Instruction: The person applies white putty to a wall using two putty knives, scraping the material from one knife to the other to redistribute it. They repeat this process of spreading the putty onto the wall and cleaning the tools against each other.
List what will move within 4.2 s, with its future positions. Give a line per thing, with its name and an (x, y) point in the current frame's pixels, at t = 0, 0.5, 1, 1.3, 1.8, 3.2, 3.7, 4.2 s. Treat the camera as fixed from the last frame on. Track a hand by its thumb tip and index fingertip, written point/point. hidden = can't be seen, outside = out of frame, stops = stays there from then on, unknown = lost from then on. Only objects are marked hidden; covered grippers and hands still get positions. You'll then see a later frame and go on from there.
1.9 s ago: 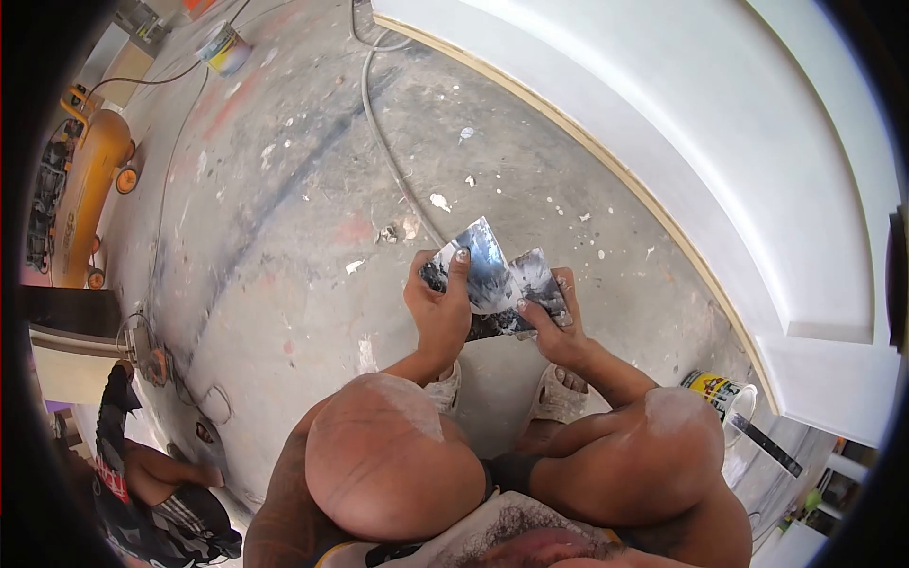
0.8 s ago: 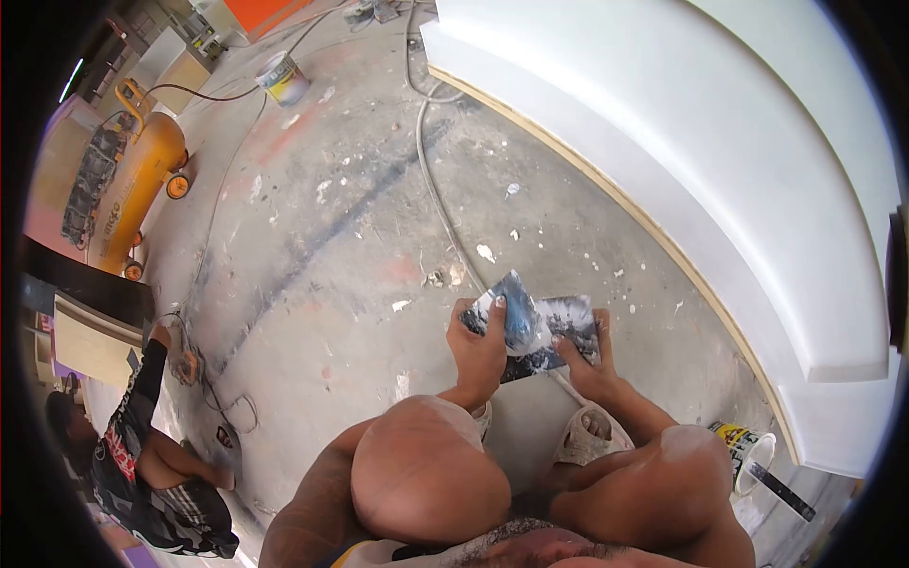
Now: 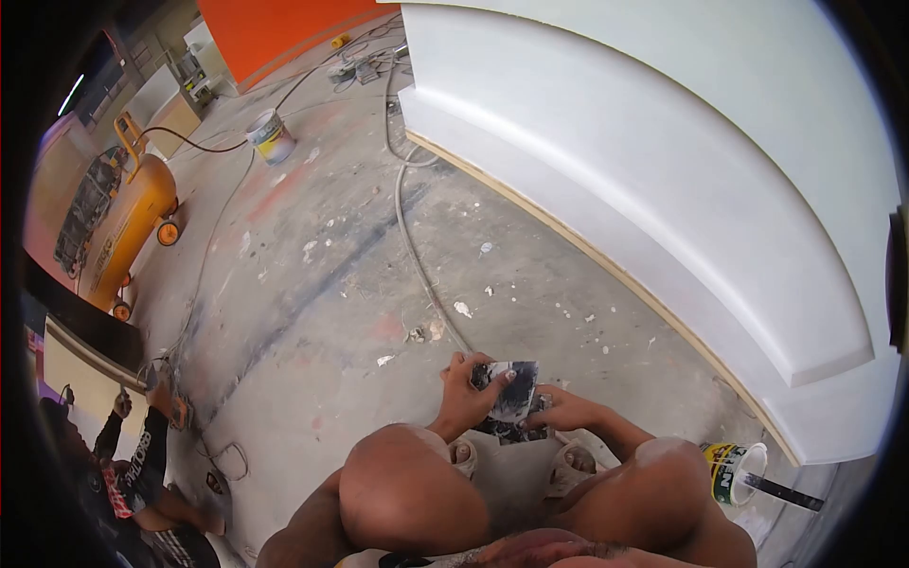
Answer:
large metal putty blade: (506, 389) (505, 404) (491, 377) (471, 376) (510, 374) (536, 286) (575, 336) (628, 409)
small metal putty blade: (523, 422) (532, 398) (514, 438) (572, 343) (544, 378) (600, 350) (695, 474) hidden
left hand: (498, 367)/(486, 366) (507, 369)/(519, 381) (489, 346)/(503, 358) (475, 342)/(486, 358) (497, 350)/(522, 369) (538, 272)/(528, 253) (681, 290)/(681, 298) (664, 363)/(674, 396)
right hand: (527, 422)/(515, 399) (533, 393)/(535, 397) (522, 426)/(522, 424) (574, 339)/(567, 350) (543, 390)/(542, 370) (592, 357)/(600, 359) (697, 473)/(690, 478) unknown

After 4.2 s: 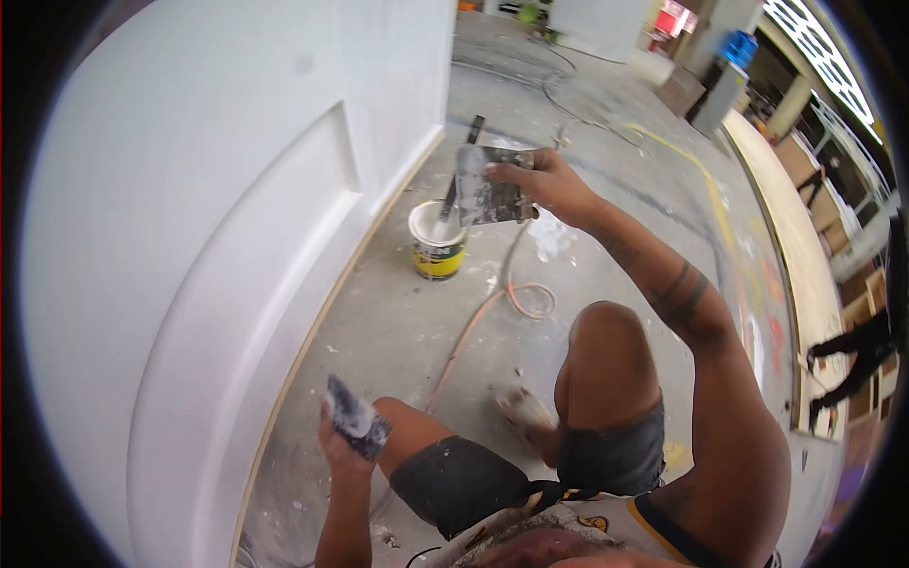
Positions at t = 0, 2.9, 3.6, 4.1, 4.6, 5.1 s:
large metal putty blade: (357, 417) (463, 528) stops
small metal putty blade: (494, 185) hidden (351, 408) (354, 408) (362, 408) (367, 378)
yellow and green putty bucket: (438, 240) (421, 263) (311, 422) stops
long black stirring stick: (463, 163) hidden (265, 363) stops
left hand: (324, 400)/(343, 386) (449, 545)/(447, 535) (458, 549)/(455, 544) stops
right hand: (490, 177)/(491, 192) (433, 260)/(430, 260) (319, 420)/(322, 408) (319, 414)/(322, 409) (324, 414)/(321, 407) (318, 387)/(320, 396)

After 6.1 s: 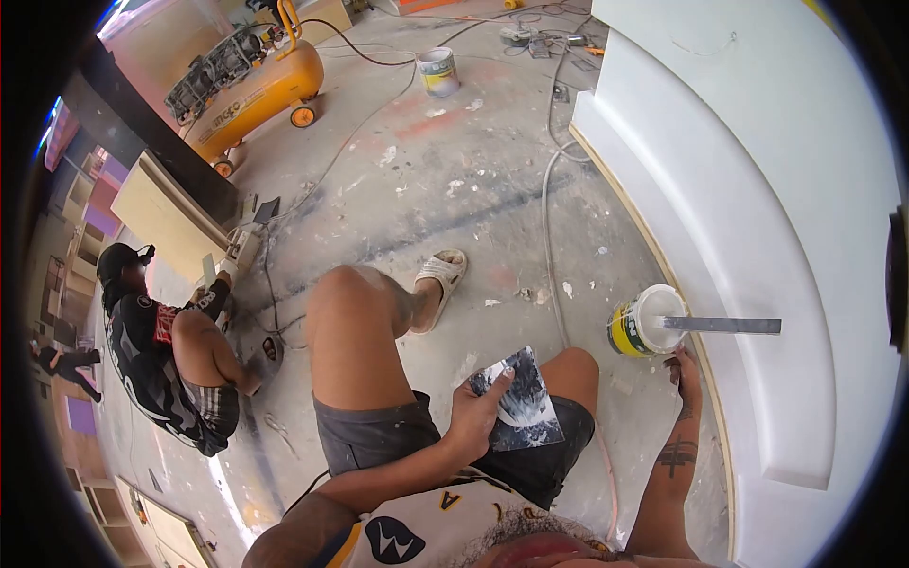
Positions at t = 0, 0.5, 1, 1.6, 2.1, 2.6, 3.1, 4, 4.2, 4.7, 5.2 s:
large metal putty blade: (517, 400) (518, 403) (523, 400) (513, 359) (464, 253) (488, 228) (490, 200) (487, 170) (488, 160) (500, 157) (533, 182)
small metal putty blade: (677, 381) (681, 386) (679, 394) (662, 401) (667, 405) (689, 377) (699, 426) (689, 355) (668, 330) (643, 324) (640, 319)
long black stirring stick: (719, 325) (719, 325) (719, 325) (719, 325) (719, 325) (719, 325) (719, 325) (731, 337) (717, 312) (703, 325) (697, 330)
left hand: (511, 373)/(515, 376) (512, 377)/(513, 374) (517, 371)/(522, 369) (514, 328)/(517, 328) (470, 239)/(469, 241) (500, 213)/(501, 220) (494, 184)/(495, 191) (483, 148)/(497, 161) (491, 144)/(503, 154) (499, 138)/(512, 147) (538, 161)/(551, 172)
right hand: (679, 344)/(671, 352) (679, 344)/(671, 354) (687, 347)/(671, 356) (673, 351)/(669, 359) (701, 366)/(695, 378) (721, 317)/(731, 338) (741, 369)/(743, 382) (718, 321)/(710, 335) (704, 295)/(701, 324) (695, 311)/(681, 334) (693, 312)/(678, 331)

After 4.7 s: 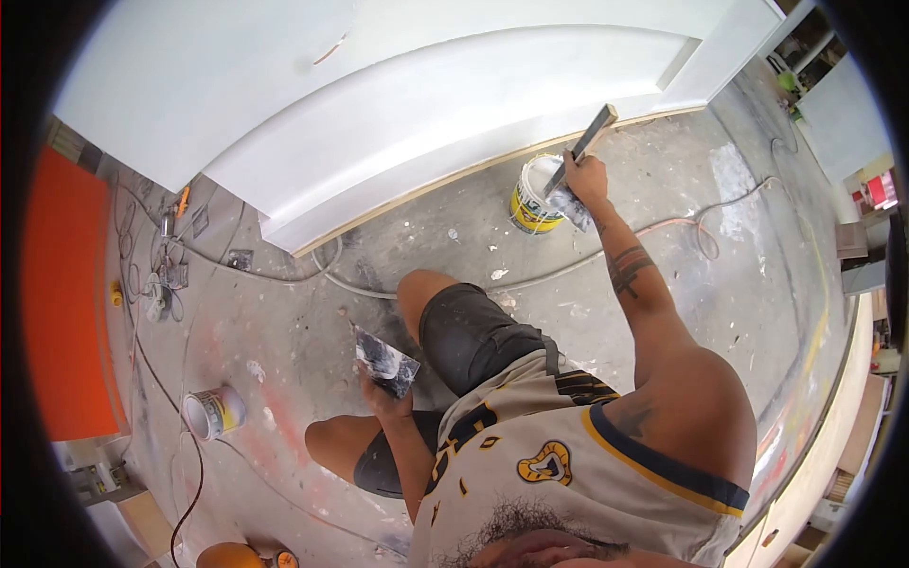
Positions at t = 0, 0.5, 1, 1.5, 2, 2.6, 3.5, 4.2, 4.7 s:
large metal putty blade: (385, 362) (435, 325) (519, 227) (551, 180) (557, 181) (556, 162) (575, 188) (549, 173) (486, 211)
small metal putty blade: (570, 207) (568, 210) (633, 181) (676, 174) (616, 193) (614, 241) (584, 199) (563, 162) (521, 214)
long black stirring stick: (581, 148) (585, 155) (644, 121) (699, 112) (629, 141) (617, 185) stops
left hand: (358, 364)/(366, 346) (406, 318)/(418, 301) (499, 210)/(510, 215) (536, 164)/(544, 168) (548, 166)/(556, 177) (553, 161)/(550, 168) (568, 192)/(593, 162) (505, 215)/(505, 185) (470, 201)/(488, 195)
right hand: (568, 153)/(581, 169) (570, 156)/(579, 173) (628, 114)/(636, 138) (671, 99)/(675, 117) (606, 145)/(619, 154) (595, 210)/(601, 233) (590, 182)/(579, 180) (579, 150)/(560, 145) (542, 229)/(520, 223)

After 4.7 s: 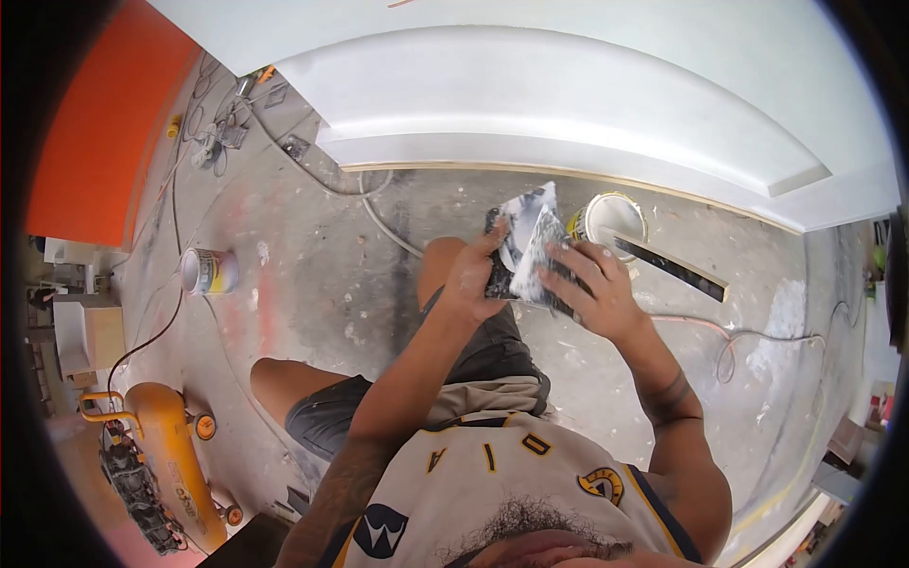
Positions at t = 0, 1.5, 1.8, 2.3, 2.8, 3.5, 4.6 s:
large metal putty blade: (517, 239) (505, 255) (437, 199) (359, 181) (371, 203) (350, 199) (319, 238)
small metal putty blade: (545, 264) (578, 241) (509, 253) (451, 203) (427, 233) (378, 213) (504, 155)
left hand: (504, 221)/(528, 222) (490, 238)/(496, 236) (407, 176)/(422, 172) (356, 149)/(376, 160) (356, 189)/(376, 191) (342, 204)/(355, 191) (300, 227)/(323, 228)
right hand: (560, 290)/(536, 275) (601, 236)/(591, 225) (529, 223)/(521, 211) (472, 199)/(458, 200) (430, 237)/(431, 235) (386, 215)/(383, 213) (500, 156)/(509, 152)

